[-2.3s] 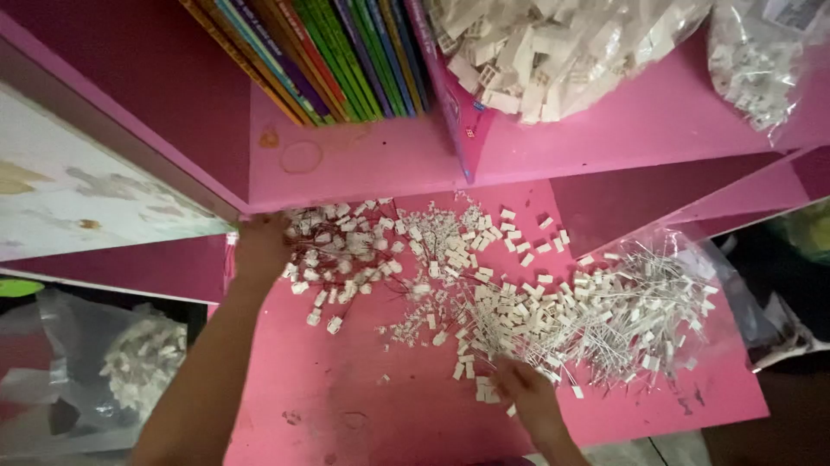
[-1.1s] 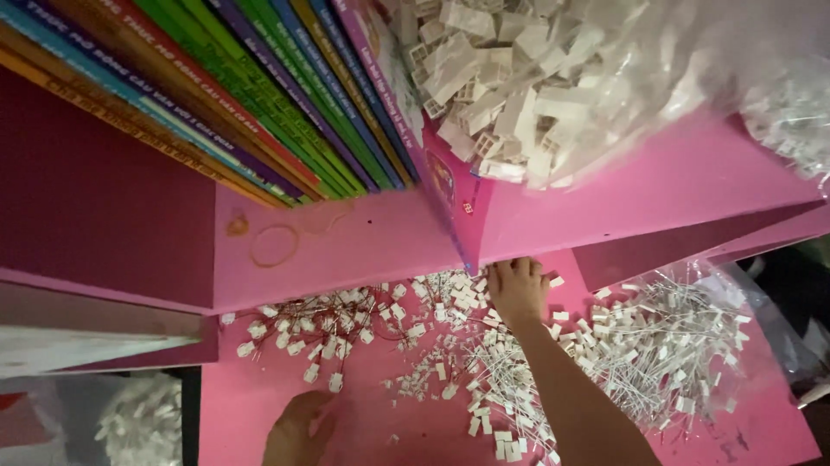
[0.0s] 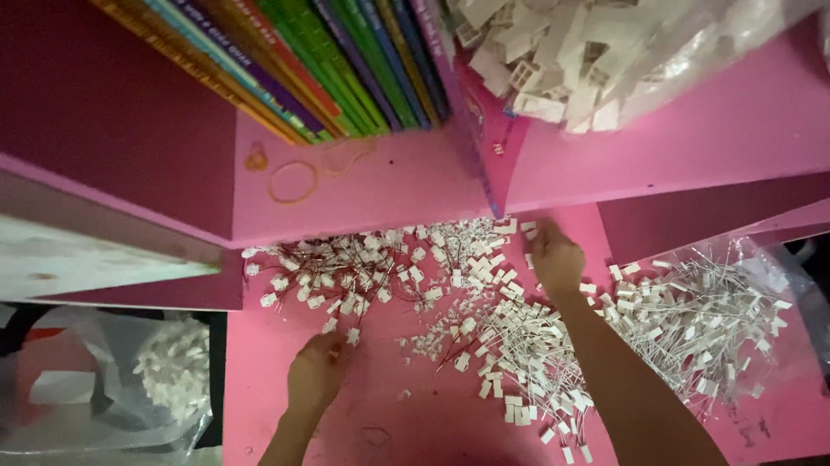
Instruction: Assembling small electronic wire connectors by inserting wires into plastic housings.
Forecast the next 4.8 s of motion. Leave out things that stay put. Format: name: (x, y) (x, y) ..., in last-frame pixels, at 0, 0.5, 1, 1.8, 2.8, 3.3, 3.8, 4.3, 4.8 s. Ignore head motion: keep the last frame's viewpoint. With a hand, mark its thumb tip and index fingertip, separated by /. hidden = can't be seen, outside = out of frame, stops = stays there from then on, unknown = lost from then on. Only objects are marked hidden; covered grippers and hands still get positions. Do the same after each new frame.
white connector with red wires: (353, 337) (377, 389) (388, 453) outside outside outside outside outside hidden
handful of white plastic housings: hidden (421, 447) outside (488, 462) (484, 452) (476, 461) (476, 455) (478, 465) (481, 447)
left hand: (350, 346)/(343, 341) (372, 383)/(370, 383) (410, 403)/(416, 398) (435, 431)/(440, 434) (430, 440)/(419, 447) (425, 431)/(428, 438) (433, 441)/(428, 453) (423, 430)/(418, 440) (427, 441)/(421, 449)
right hand: (540, 230)/(540, 223) (409, 407)/(410, 407) (437, 446)/(424, 423) (467, 419)/(457, 424) (470, 425)/(452, 397) (447, 462)/(447, 450) (474, 410)/(449, 391) (465, 410)/(444, 406) (449, 426)/(439, 424)

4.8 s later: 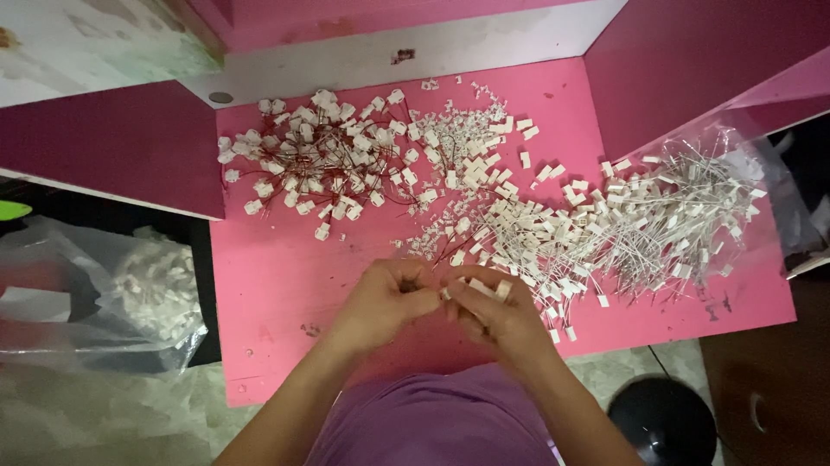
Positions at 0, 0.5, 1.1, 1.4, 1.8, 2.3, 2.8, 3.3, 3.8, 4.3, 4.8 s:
white connector with red wires: hidden hidden hidden (422, 317) (421, 331) (413, 329) (423, 337) (431, 344) (438, 350) (434, 341) (443, 404)
handful of white plastic housings: (489, 291) (494, 294) (496, 305) (511, 312) (491, 305) (495, 295) (508, 288) (510, 296) (507, 319) (510, 314) (506, 334)
left hand: (436, 297)/(431, 304) (434, 300)/(425, 308) (437, 297)/(436, 302) (398, 259)/(400, 253) (406, 260)/(401, 255) (445, 286)/(456, 278) (449, 295)/(457, 271) (454, 304)/(456, 289) (473, 269)/(467, 258) (484, 291)/(465, 302) (487, 263)/(488, 269)
right hand: (457, 280)/(447, 281) (459, 285)/(448, 287) (460, 283)/(453, 285) (487, 287)/(480, 285) (463, 296)/(460, 307) (454, 286)/(448, 294) (471, 274)/(471, 277) (472, 283)/(469, 287) (490, 302)/(485, 310) (500, 292)/(486, 288) (481, 317)/(472, 323)

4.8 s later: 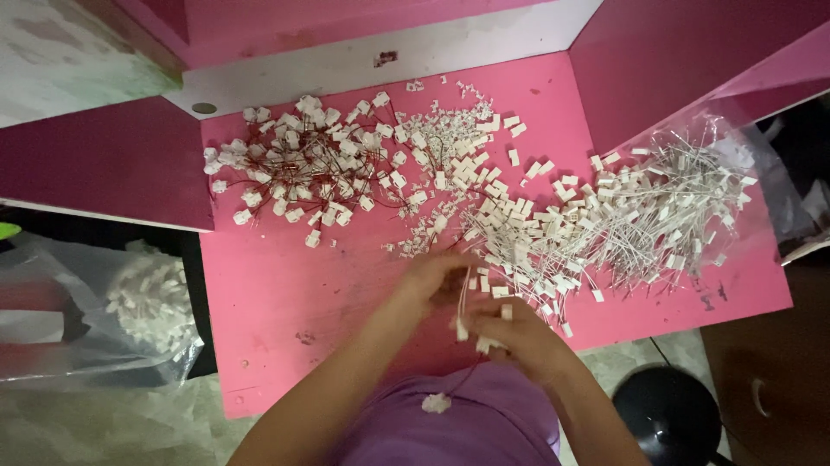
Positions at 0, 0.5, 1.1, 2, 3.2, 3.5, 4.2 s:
white connector with red wires: (436, 403) (448, 337) (453, 340) hidden hidden hidden hidden
handful of white plastic housings: (495, 329) (555, 280) (565, 280) (570, 282) (564, 298) (563, 294) (570, 289)
white connector with white wires: (462, 324) (488, 266) (463, 286) (460, 276) (490, 266) (478, 275) (447, 298)
left hand: (474, 259)/(475, 265) (486, 270)/(493, 263) (474, 263)/(480, 263) (482, 287)/(468, 289) (479, 276)/(485, 275) (477, 271)/(473, 268) (480, 290)/(468, 287)
right hand: (469, 313)/(461, 319) (514, 255)/(498, 256) (519, 250)/(507, 266) (531, 243)/(513, 267) (516, 267)/(503, 248) (517, 262)/(497, 258) (530, 251)/(516, 274)

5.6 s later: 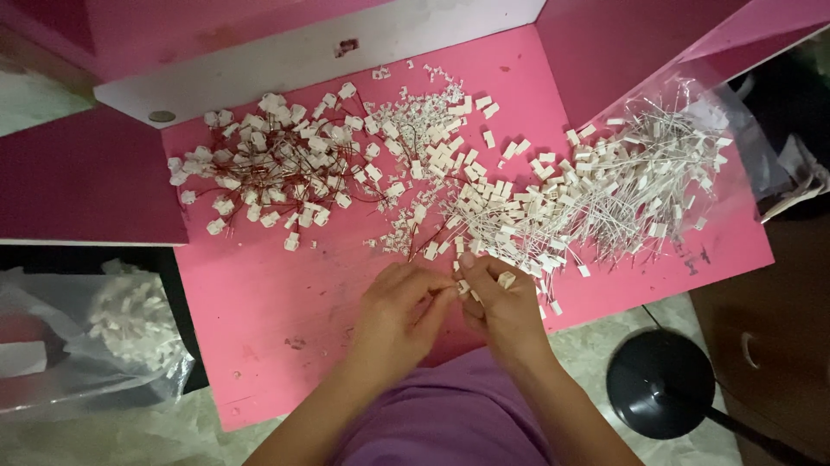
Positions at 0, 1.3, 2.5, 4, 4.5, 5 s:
handful of white plastic housings: (503, 281) (464, 277) (456, 263) (475, 253) (466, 261) (478, 261)
left hand: (448, 296)/(448, 285) (385, 249)/(376, 247) (413, 253)/(422, 237) (418, 273)/(416, 252) (407, 266)/(405, 244) (339, 267)/(342, 257)
right hand: (471, 257)/(466, 284) (433, 274)/(433, 285) (427, 251)/(423, 258) (435, 242)/(438, 254) (428, 248)/(424, 250) (440, 262)/(442, 258)

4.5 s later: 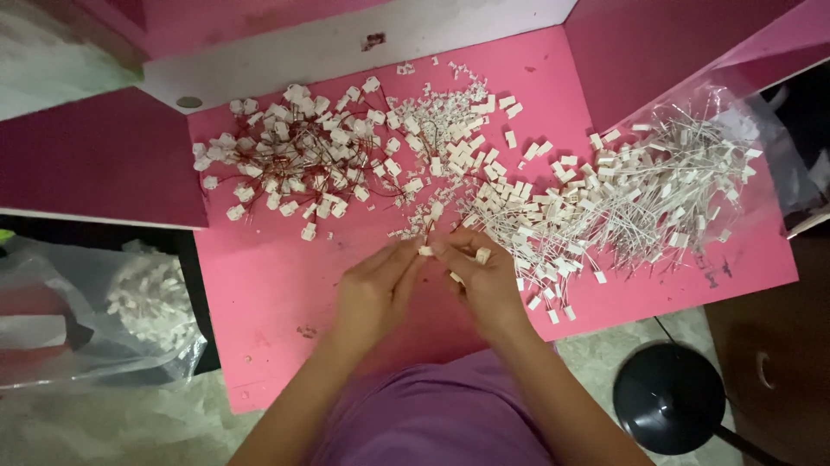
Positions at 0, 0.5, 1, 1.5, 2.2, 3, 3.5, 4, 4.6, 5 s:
handful of white plastic housings: (479, 259) (490, 260) (498, 270) hidden hidden (512, 259) (511, 262) (516, 259) (484, 279) (490, 301)
white connector with red wires: (437, 210) (437, 210) (437, 210) (438, 244) (440, 299) hidden hidden (414, 304) (397, 316) (401, 321)
left hand: (420, 260)/(418, 239) (351, 259)/(353, 250) (430, 236)/(413, 243) (435, 231)/(430, 205) (440, 240)/(440, 247) (452, 257)/(445, 263) (449, 265)/(441, 267) (442, 258)/(442, 261) (427, 272)/(429, 269) (435, 278)/(436, 279)
right hand: (441, 244)/(437, 245) (452, 259)/(453, 255) (493, 232)/(480, 251) (458, 266)/(458, 267) (442, 290)/(434, 301) (466, 240)/(453, 241) (463, 246)/(454, 250) (466, 239)/(455, 247) (482, 254)/(455, 241) (472, 249)/(451, 241)

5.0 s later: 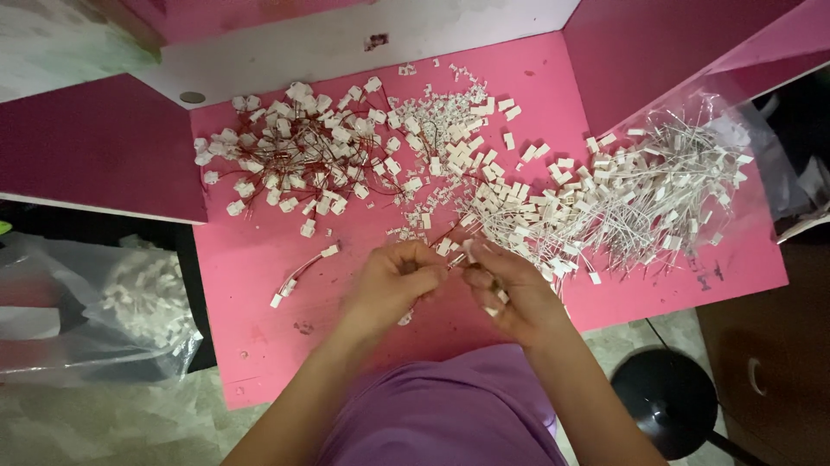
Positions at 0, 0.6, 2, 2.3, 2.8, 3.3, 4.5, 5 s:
handful of white plastic housings: (495, 299) (502, 284) (486, 264) (500, 257) (486, 275) (469, 283) (498, 260) (502, 262)
white connector with red wires: (406, 317) hidden hidden (404, 259) (417, 290) hidden hidden hidden
left hand: (440, 275)/(442, 276) (440, 288)/(435, 291) (442, 281)/(438, 280) (402, 228)/(405, 227) (399, 251)/(396, 246) (428, 249)/(423, 243) (450, 271)/(454, 251) (455, 274)/(456, 258)
right hand: (479, 246)/(458, 238) (488, 249)/(476, 267) (457, 261)/(453, 272) (476, 249)/(468, 259) (461, 271)/(460, 283) (447, 270)/(446, 282) (477, 254)/(465, 255) (475, 258)/(472, 260)

